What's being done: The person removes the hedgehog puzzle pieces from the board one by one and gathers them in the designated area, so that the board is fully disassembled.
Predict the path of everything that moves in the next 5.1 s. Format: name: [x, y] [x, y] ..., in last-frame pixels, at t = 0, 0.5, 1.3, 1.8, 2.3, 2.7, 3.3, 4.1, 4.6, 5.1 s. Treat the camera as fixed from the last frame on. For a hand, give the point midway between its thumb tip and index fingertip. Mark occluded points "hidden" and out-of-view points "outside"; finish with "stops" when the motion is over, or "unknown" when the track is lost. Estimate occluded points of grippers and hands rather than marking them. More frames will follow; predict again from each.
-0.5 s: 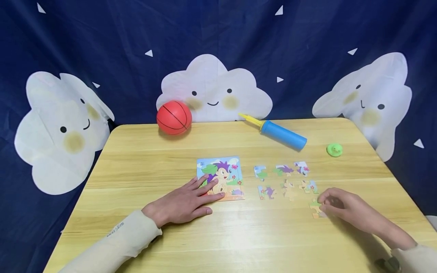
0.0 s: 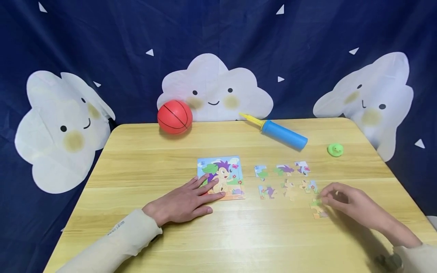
tan puzzle piece with hedgehog belly: [221, 192] [221, 192] [220, 192] [221, 189] [249, 182] [282, 196] [295, 213] [295, 214] hidden hidden
right hand: [321, 200] [275, 184] [221, 192] [223, 190] [253, 180] [291, 194] [301, 211] [299, 210] [277, 198] [225, 187]

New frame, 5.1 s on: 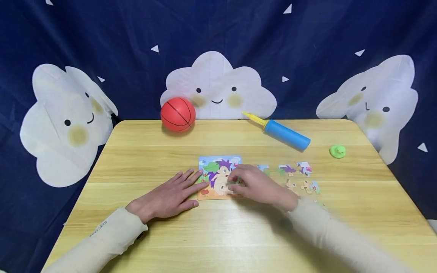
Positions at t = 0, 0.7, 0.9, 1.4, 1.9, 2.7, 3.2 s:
green and orange corner puzzle piece with red apple: [206, 191] [206, 190] [207, 190] [214, 188] [259, 202] [272, 216] [272, 216]
right hand: [227, 186] [210, 189] [209, 188] [217, 187] [263, 202] [276, 212] [279, 209]

